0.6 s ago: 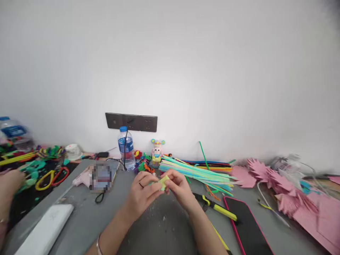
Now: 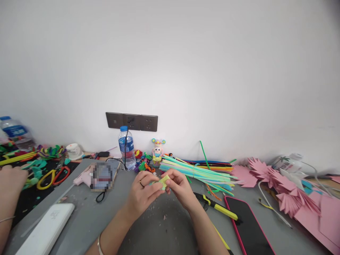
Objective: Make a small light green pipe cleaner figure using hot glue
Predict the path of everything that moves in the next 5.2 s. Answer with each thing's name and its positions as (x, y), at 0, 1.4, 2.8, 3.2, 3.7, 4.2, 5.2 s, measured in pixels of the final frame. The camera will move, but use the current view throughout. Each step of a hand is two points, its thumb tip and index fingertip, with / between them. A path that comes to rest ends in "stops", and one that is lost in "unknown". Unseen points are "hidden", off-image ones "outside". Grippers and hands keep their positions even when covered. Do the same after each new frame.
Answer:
light green pipe cleaner figure: (164, 181) (164, 182) (162, 180) (159, 175) (159, 173) (165, 178) (165, 183)
left hand: (160, 188)/(163, 187) (160, 188)/(163, 187) (159, 185)/(159, 184) (156, 181)/(156, 180) (155, 178)/(155, 178) (161, 182)/(160, 182) (163, 186)/(162, 185)
right hand: (166, 179)/(163, 179) (166, 180)/(162, 179) (166, 177)/(159, 172) (210, 188)/(212, 182) (233, 214)/(243, 203) (201, 189)/(204, 176) (168, 176)/(165, 178)

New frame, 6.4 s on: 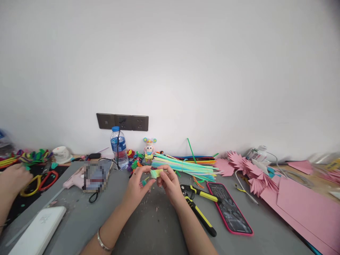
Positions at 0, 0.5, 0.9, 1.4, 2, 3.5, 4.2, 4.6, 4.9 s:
left hand: (152, 178)/(151, 168) (156, 182)/(157, 179) (156, 183)/(158, 180) stops
right hand: (162, 171)/(158, 170) (161, 171)/(160, 175) (161, 171)/(161, 176) (161, 171)/(161, 176) (161, 171)/(162, 177) (161, 172)/(159, 174) stops

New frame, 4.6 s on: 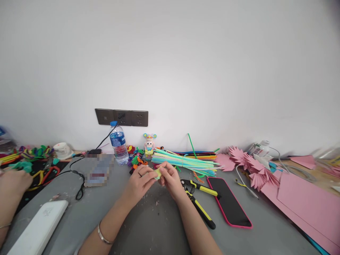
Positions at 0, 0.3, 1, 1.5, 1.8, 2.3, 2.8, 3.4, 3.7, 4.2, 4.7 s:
light green pipe cleaner figure: (158, 174) (158, 174) (158, 174) (158, 174) (158, 174) (158, 174) (157, 173) (156, 166) (155, 167) stops
left hand: (154, 177)/(158, 177) (154, 177)/(158, 177) (154, 177)/(158, 177) (154, 177)/(158, 177) (154, 177)/(158, 177) (154, 177)/(158, 177) (154, 176)/(158, 176) (152, 172)/(151, 165) (150, 171)/(150, 163) (149, 171)/(152, 168) (154, 175)/(153, 165)

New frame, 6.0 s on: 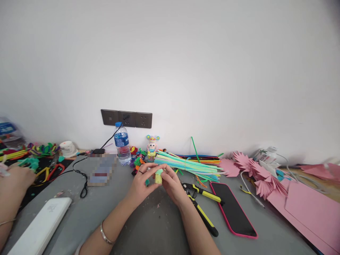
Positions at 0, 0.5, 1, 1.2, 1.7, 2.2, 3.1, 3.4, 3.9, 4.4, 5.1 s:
light green pipe cleaner figure: (158, 176) (157, 175) (155, 173) (152, 168) (154, 170) stops
left hand: (158, 180)/(162, 166) (158, 179)/(159, 164) (156, 177)/(155, 167) (154, 175)/(150, 164) (157, 177)/(153, 166) (154, 177)/(156, 163) (156, 177)/(159, 170) (156, 178)/(159, 170) (156, 178)/(159, 169) (155, 178)/(158, 166) (155, 179)/(158, 166)

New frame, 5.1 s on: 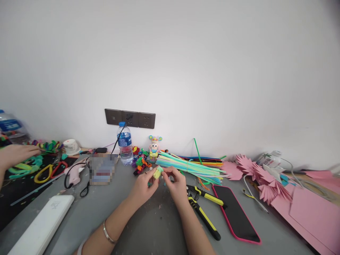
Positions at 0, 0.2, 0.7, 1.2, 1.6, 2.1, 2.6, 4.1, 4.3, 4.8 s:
light green pipe cleaner figure: (158, 172) (157, 171) (157, 171) (153, 166) (144, 159) (143, 159) (145, 160) (151, 166) stops
pink and teal pipe cleaner figure: (147, 182) (147, 182) (147, 182) (147, 182) (147, 182) (143, 185) (161, 170) (161, 174) (160, 173) (164, 178)
left hand: (157, 179)/(160, 166) (154, 175)/(159, 164) (153, 172)/(159, 165) (153, 170)/(153, 163) (144, 162)/(141, 163) (145, 163)/(141, 163) (144, 161)/(144, 161) (153, 169)/(149, 167) (154, 169)/(152, 163) (154, 170)/(151, 161)
right hand: (163, 172)/(162, 173) (164, 170)/(162, 171) (162, 171)/(163, 170) (171, 166)/(170, 166) (162, 172)/(159, 170) (151, 188)/(145, 183) (166, 168)/(169, 161) (165, 169)/(166, 161) (165, 169)/(166, 161) (165, 172)/(166, 164)

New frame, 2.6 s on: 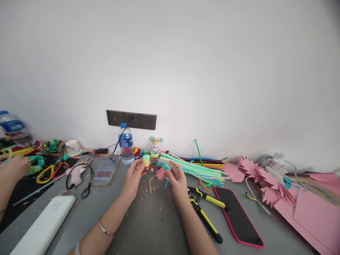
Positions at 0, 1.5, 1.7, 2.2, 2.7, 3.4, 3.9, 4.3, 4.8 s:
light green pipe cleaner figure: (146, 161) (152, 168) (153, 168) (152, 169) (153, 169) (152, 167) (151, 167) (150, 167) (155, 171)
pink and teal pipe cleaner figure: (163, 171) (163, 175) (162, 174) (165, 179) (164, 179) (162, 185) stops
left hand: (146, 162)/(145, 162) (154, 170)/(150, 169) (155, 170)/(153, 164) (155, 171)/(152, 163) (155, 170)/(152, 162) (154, 170)/(150, 162) (151, 169)/(149, 161) (152, 170)/(149, 161) (156, 174)/(154, 167)
right hand: (167, 169)/(170, 163) (166, 170)/(167, 163) (166, 170)/(167, 163) (166, 174)/(167, 165) (163, 172)/(164, 168) (166, 171)/(163, 167) (172, 179)/(171, 187) (166, 179)/(164, 184) (156, 177)/(158, 173)

